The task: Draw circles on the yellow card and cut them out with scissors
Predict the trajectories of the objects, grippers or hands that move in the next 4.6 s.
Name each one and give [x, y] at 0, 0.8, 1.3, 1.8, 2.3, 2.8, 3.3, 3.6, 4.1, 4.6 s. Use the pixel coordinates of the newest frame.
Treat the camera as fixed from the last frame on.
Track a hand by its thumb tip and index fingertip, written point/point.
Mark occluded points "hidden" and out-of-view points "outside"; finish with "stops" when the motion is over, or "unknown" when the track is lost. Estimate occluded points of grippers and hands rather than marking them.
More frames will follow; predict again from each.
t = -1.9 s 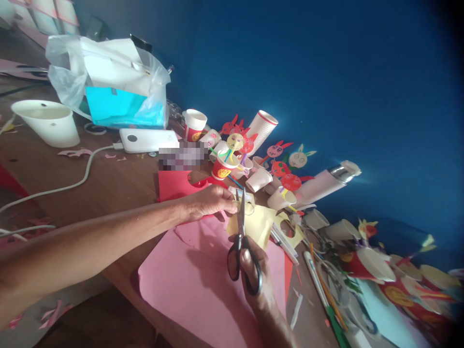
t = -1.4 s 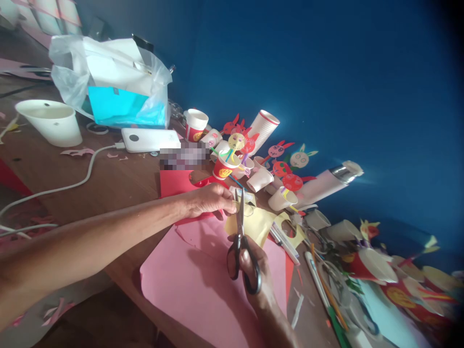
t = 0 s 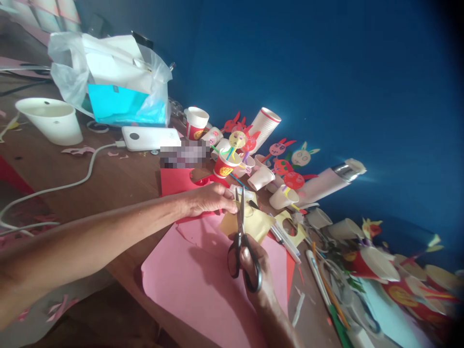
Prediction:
yellow card with drawn circles: [252, 221] [248, 222] [248, 221] [251, 222] [247, 221] [246, 222] [248, 222] [247, 222] [243, 222] [242, 225]

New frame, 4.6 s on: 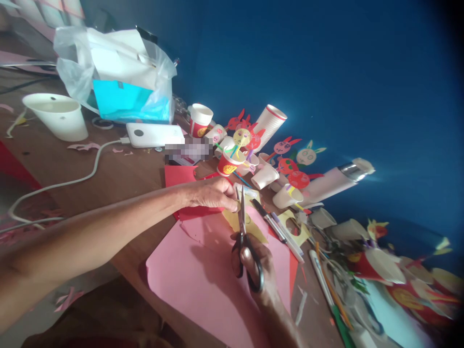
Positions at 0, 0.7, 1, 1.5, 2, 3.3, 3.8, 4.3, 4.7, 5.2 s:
black-handled scissors: [243, 235] [251, 233] [251, 233] [260, 231] [257, 231] [252, 230] stops
yellow card with drawn circles: [246, 223] [247, 216] [244, 216] [252, 212] [254, 202] [249, 194] stops
left hand: [238, 210]/[229, 211] [247, 201]/[244, 203] [249, 198]/[247, 203] [257, 194]/[249, 191] [262, 200]/[253, 206] [256, 205]/[245, 207] [257, 205]/[245, 208] [254, 205]/[246, 208] stops
right hand: [242, 247]/[232, 239] [250, 244]/[237, 237] [251, 244]/[237, 237] [260, 244]/[245, 234] [256, 241]/[243, 233] [251, 244]/[239, 235] [251, 244]/[239, 235] [250, 244]/[237, 236] stops

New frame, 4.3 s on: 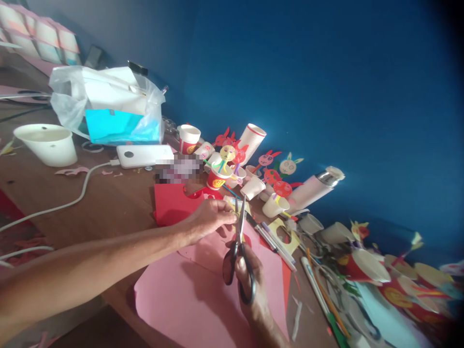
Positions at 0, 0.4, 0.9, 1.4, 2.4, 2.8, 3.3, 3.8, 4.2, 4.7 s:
yellow card with drawn circles: [235, 207] [236, 210] [235, 210] [235, 211] [233, 215] [234, 215] [238, 219] [239, 226] [238, 227] [237, 229]
left hand: [240, 217]/[234, 221] [238, 218]/[234, 220] [237, 219]/[233, 221] [237, 218]/[232, 219] [228, 222]/[225, 225] [228, 222]/[224, 225] [229, 223]/[224, 223] [235, 220]/[230, 223] [232, 222]/[228, 224] [231, 223]/[227, 224]

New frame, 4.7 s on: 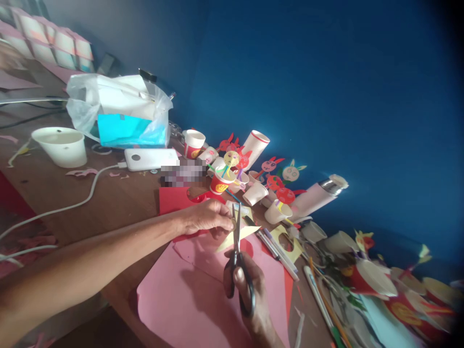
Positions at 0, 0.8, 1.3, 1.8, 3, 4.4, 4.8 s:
yellow card with drawn circles: [240, 235] [239, 236] [235, 240] [239, 240] [246, 241] [241, 243] [232, 242]

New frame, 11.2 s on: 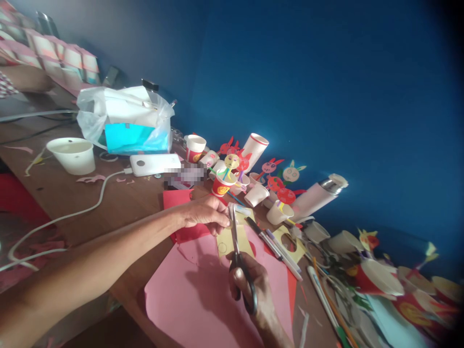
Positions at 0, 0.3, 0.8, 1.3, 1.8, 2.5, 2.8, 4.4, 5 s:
black-handled scissors: [237, 253] [237, 253] [237, 253] [239, 253] [244, 254] [282, 261] [283, 264] [282, 258] [281, 259]
small yellow card circle: [231, 222] [230, 222] [229, 222] [229, 222] [230, 223] [234, 216] [235, 221] [226, 264] [226, 264]
left hand: [231, 226]/[226, 226] [231, 225]/[225, 225] [230, 226]/[225, 226] [229, 226]/[225, 227] [231, 227]/[227, 229] [236, 216]/[235, 225] [238, 219]/[234, 229] [228, 247]/[228, 239] [227, 244]/[217, 249]
right hand: [234, 268]/[227, 262] [235, 268]/[227, 262] [234, 267]/[227, 262] [234, 267]/[229, 262] [241, 268]/[237, 261] [294, 280]/[286, 264] [294, 282]/[286, 265] [291, 278]/[285, 259] [292, 276]/[283, 261]

